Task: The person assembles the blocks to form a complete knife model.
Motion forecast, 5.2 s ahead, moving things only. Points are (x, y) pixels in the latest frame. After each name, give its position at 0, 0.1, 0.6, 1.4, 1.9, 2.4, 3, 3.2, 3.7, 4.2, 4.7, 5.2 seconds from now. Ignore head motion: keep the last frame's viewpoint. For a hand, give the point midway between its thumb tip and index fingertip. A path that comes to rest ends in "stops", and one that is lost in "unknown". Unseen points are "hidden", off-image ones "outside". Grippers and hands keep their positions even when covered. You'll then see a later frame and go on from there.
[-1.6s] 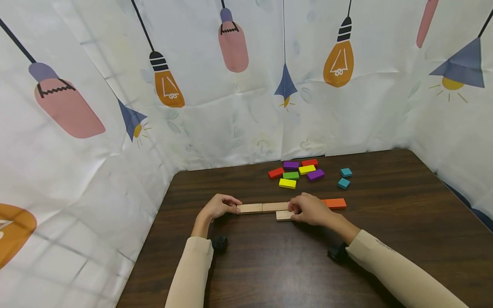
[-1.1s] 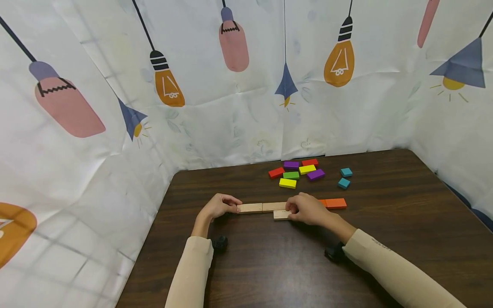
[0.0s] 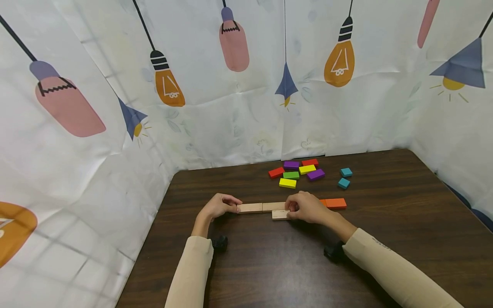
yellow block: (287, 182) (287, 182) (287, 182) (287, 183) (289, 187) (292, 188) (304, 204) (307, 210) (306, 216) (304, 215) (303, 215) (301, 213)
right hand: (281, 214) (283, 207) (290, 185) (286, 185) (288, 189) (291, 191) (305, 207) (307, 212) (307, 218) (305, 218) stops

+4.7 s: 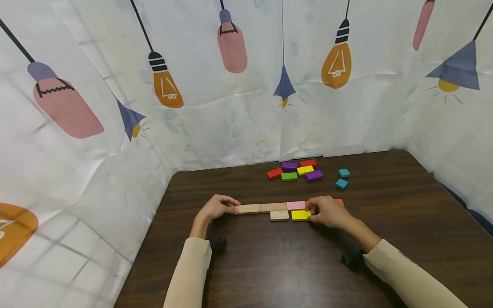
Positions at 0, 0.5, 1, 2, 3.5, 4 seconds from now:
right hand: (301, 218) (299, 217) (299, 216) (299, 211) (314, 174) (313, 179)

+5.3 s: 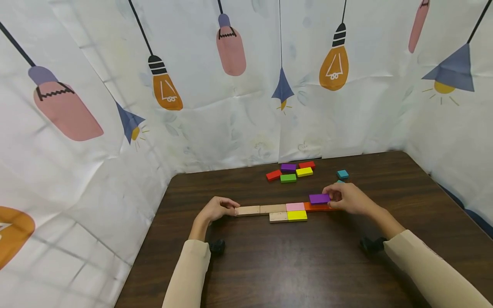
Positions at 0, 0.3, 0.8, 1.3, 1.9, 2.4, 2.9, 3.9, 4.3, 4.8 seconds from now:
purple block: (320, 198) (322, 207) (322, 215) (320, 215) stops
right hand: (321, 201) (323, 209) (323, 216) (322, 217) (319, 218) (317, 217) (316, 216) (315, 203) (312, 178) (305, 170)

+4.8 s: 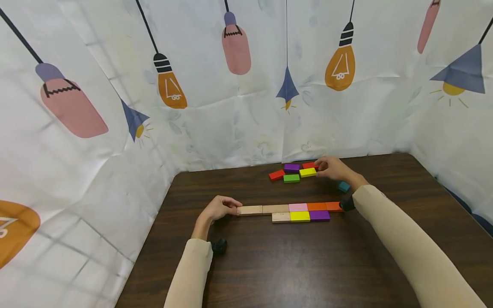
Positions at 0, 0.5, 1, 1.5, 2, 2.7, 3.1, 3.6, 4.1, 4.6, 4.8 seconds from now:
yellow block: (308, 173) (308, 173) (308, 175) (309, 178) (313, 177) (321, 193) (310, 212) (297, 225) (293, 227) (291, 227) (289, 227)
right hand: (309, 171) (307, 173) (307, 175) (309, 178) (314, 178) (323, 195) (313, 214) (299, 227) (295, 230) (291, 230) (289, 229)

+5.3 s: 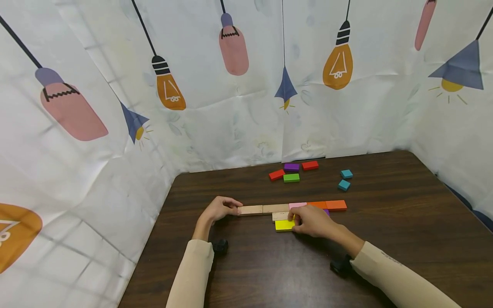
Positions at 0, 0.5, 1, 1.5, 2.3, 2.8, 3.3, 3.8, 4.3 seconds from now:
right hand: (285, 228) (282, 228) (282, 228) (289, 203) (291, 177) stops

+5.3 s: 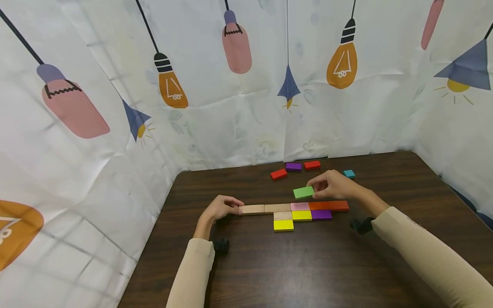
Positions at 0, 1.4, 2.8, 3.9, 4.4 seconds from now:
green block: (303, 192) (309, 227) (305, 225) stops
right hand: (304, 194) (310, 230) (305, 228) (303, 227) (307, 215)

